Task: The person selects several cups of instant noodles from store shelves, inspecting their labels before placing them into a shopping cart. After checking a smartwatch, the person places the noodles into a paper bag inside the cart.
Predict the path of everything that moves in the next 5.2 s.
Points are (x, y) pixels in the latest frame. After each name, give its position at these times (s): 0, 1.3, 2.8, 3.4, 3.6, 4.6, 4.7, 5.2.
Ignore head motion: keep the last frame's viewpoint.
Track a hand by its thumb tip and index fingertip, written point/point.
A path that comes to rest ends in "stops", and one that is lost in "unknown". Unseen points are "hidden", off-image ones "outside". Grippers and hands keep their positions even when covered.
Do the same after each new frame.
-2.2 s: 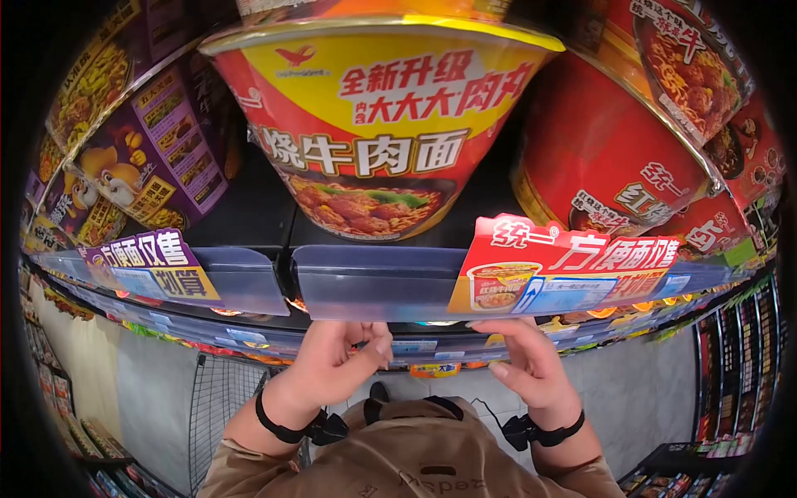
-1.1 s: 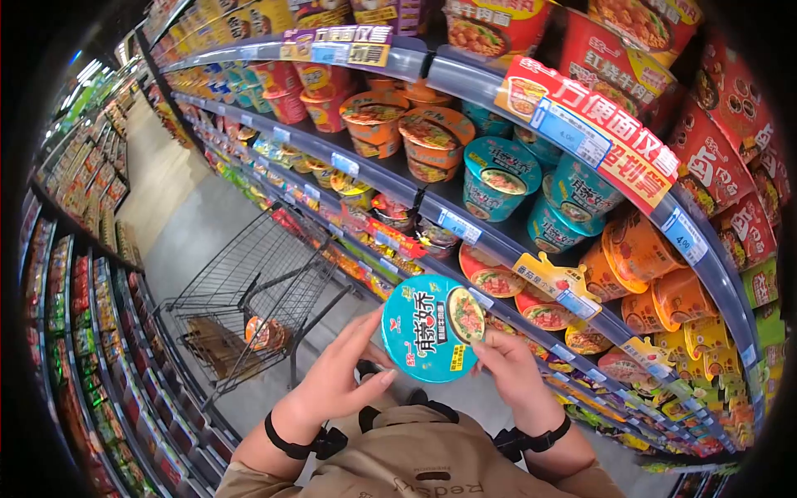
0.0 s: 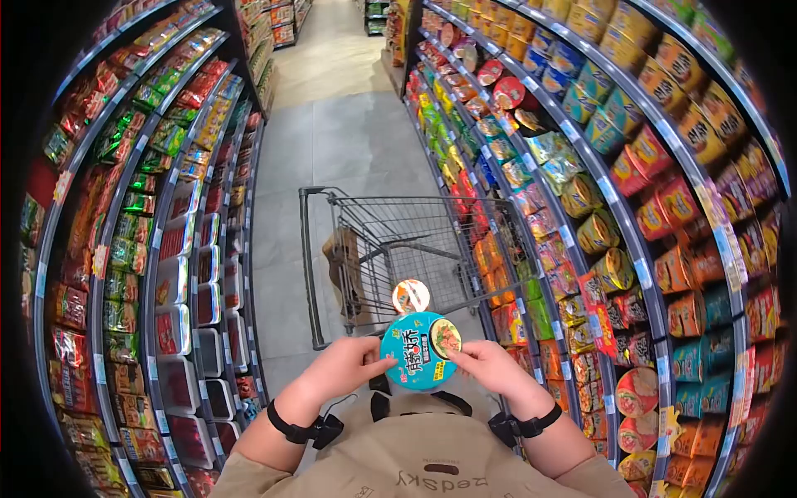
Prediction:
teal instant noodle cup: (421, 351) (411, 292) (404, 288) stops
teal instant noodle cup: (689, 361) (689, 361) (689, 361) (689, 361) (689, 361) (681, 373) (683, 372) (676, 393)
left hand: (395, 363)/(374, 366) (396, 298)/(390, 300) (397, 335)/(387, 332) (581, 379)/(571, 378) (635, 377)/(624, 383) (696, 354)/(692, 358) (697, 357)/(692, 361) (674, 405)/(667, 407)
right hand: (449, 354)/(458, 371) (427, 286)/(434, 291) (535, 412)/(529, 422) (600, 468)/(591, 475) (631, 455)/(622, 463) (695, 386)/(690, 387) (695, 385)/(689, 388) (681, 421)/(672, 430)

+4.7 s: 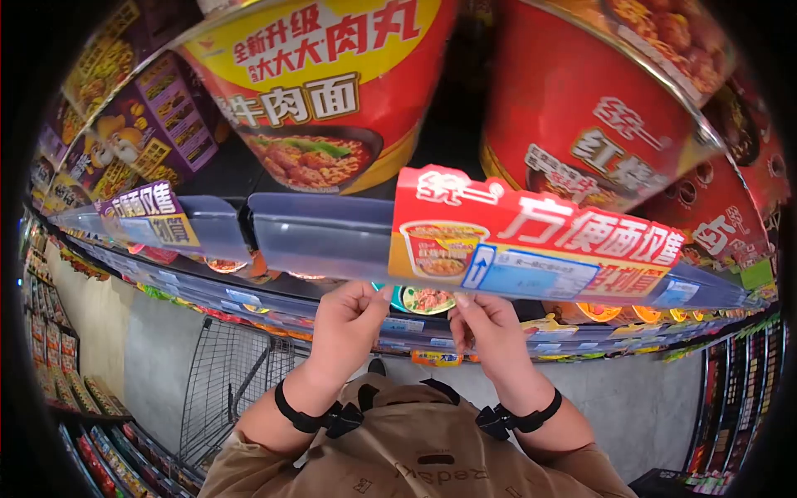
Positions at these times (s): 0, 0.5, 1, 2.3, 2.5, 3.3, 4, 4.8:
teal instant noodle cup: (421, 299) (434, 369) (417, 445) (218, 487) (214, 455) (263, 406) (265, 413) (267, 414)
left hand: (388, 291)/(385, 311) (414, 422)/(407, 432) (388, 460)/(383, 467) outside (216, 471)/(223, 477) (270, 415)/(274, 413) (227, 427)/(230, 421) outside
right hand: (460, 298)/(454, 313) (479, 399)/(483, 412) (452, 454)/(464, 459) (224, 482)/(237, 487) (220, 444)/(231, 447) (262, 395)/(268, 392) (264, 399)/(268, 393) (312, 443)/(316, 444)

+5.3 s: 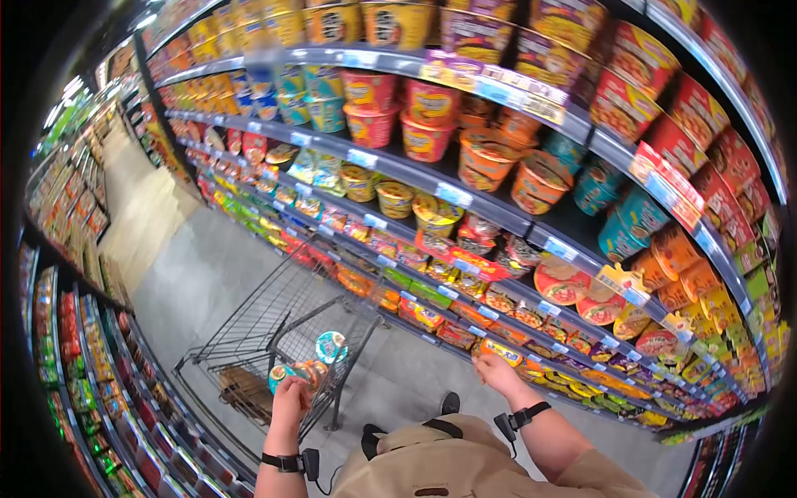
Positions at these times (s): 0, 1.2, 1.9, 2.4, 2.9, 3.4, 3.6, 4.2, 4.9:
orange instant noodle cup: (542, 182) (542, 182) (533, 219) (545, 254) (546, 324) (477, 369) (411, 404) (308, 437) (311, 346)
left hand: (299, 384)/(305, 382) (512, 203)/(514, 211) (533, 183)/(528, 193) (554, 231)/(547, 235) (555, 314)/(544, 323) (474, 375)/(452, 382) (387, 425)/(370, 430) (274, 459)/(272, 463) (292, 347)/(294, 358)
right hand: (473, 360)/(478, 372) (583, 248)/(583, 265) (571, 193)/(571, 196) (595, 252)/(599, 262) (594, 324)/(590, 332) (515, 369)/(516, 379) (443, 405)/(447, 411) (316, 439)/(330, 444) (316, 338)/(328, 335)

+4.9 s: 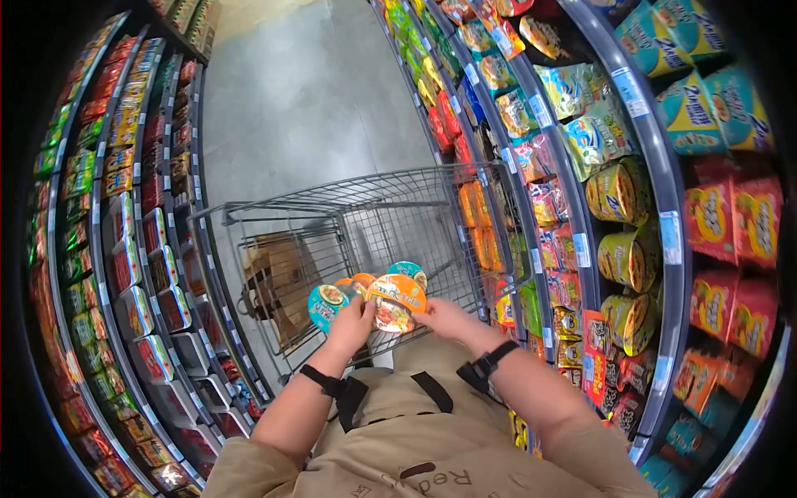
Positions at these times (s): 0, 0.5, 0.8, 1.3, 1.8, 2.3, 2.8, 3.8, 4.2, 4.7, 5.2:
orange instant noodle cup: (395, 303) (404, 285) stops
orange instant noodle cup: (698, 382) (698, 382) (698, 382) (698, 382) (698, 382) (698, 382) (698, 382) (693, 413) (617, 419) (408, 436) (361, 419)
left hand: (374, 303)/(365, 309) (390, 302)/(377, 290) (388, 307)/(380, 295) (322, 287)/(307, 279) (327, 311)/(312, 290) (347, 321)/(342, 299) (633, 328)/(620, 329) (687, 422)/(686, 421) (598, 435)/(583, 436) (373, 459)/(360, 450) (329, 438)/(321, 434)
right hand: (411, 316)/(427, 320) (424, 304)/(425, 294) (433, 296)/(434, 284) (473, 320)/(475, 307) (484, 438)/(493, 425) (524, 440)/(528, 429) (684, 448)/(671, 455) (696, 435)/(690, 441) (636, 439)/(629, 450) (439, 460)/(458, 454) (391, 435)/(405, 439)

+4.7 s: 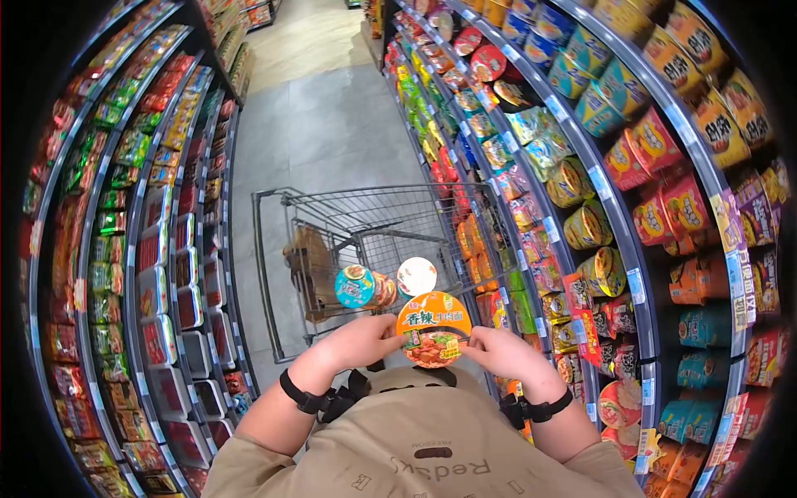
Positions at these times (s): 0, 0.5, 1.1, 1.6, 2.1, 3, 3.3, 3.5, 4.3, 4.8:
teal instant noodle cup: (355, 286) (355, 286) (355, 286) (355, 286) (357, 285) (362, 305) (391, 305) (457, 326) (614, 453) (681, 403)
orange instant noodle cup: (433, 330) (392, 324) (418, 271) stops
left hand: (405, 340)/(393, 339) (363, 334)/(353, 341) (403, 285)/(397, 290) (396, 278)/(393, 280) (343, 275)/(340, 270) (343, 285)/(338, 283) (368, 281)/(377, 274) (444, 308)/(455, 290) (593, 467)/(640, 433) (677, 427)/(706, 367)
right hand: (462, 349)/(477, 350) (419, 331)/(430, 342) (439, 273)/(447, 277) (438, 269)/(442, 271) (432, 273)/(437, 279) (372, 295)/(380, 307) (414, 308)/(415, 322) (486, 335)/(481, 350) (618, 491)/outside (681, 442)/(670, 449)

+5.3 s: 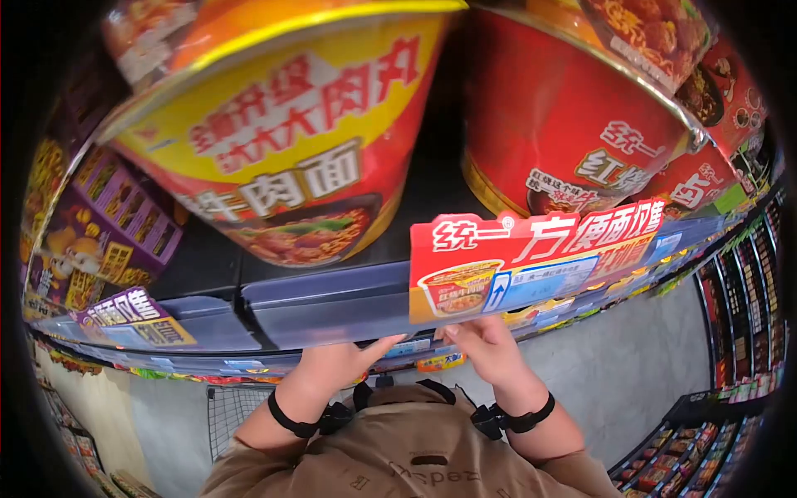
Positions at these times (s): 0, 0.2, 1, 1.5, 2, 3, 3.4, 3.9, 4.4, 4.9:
teal instant noodle cup: (410, 333) (410, 321) (410, 279) stops
orange instant noodle cup: (275, 480) (275, 480) (275, 480) (275, 480) (275, 480) (272, 481) (253, 492) outside (443, 469) (364, 417)
left hand: (401, 336)/(385, 304) (397, 338)/(372, 301) (384, 441)/(338, 428) outside outside outside/(273, 494) outside outside/(306, 479) outside/(391, 472) (366, 469)/(308, 422)
right hand: (447, 329)/(440, 312) (451, 335)/(446, 310) (561, 411)/(554, 409) (508, 441)/(501, 441) (389, 459)/(387, 462) (276, 470)/(284, 464) (261, 477)/(271, 482) outside/(395, 494) (481, 485)/(479, 465) (425, 462)/(406, 417)

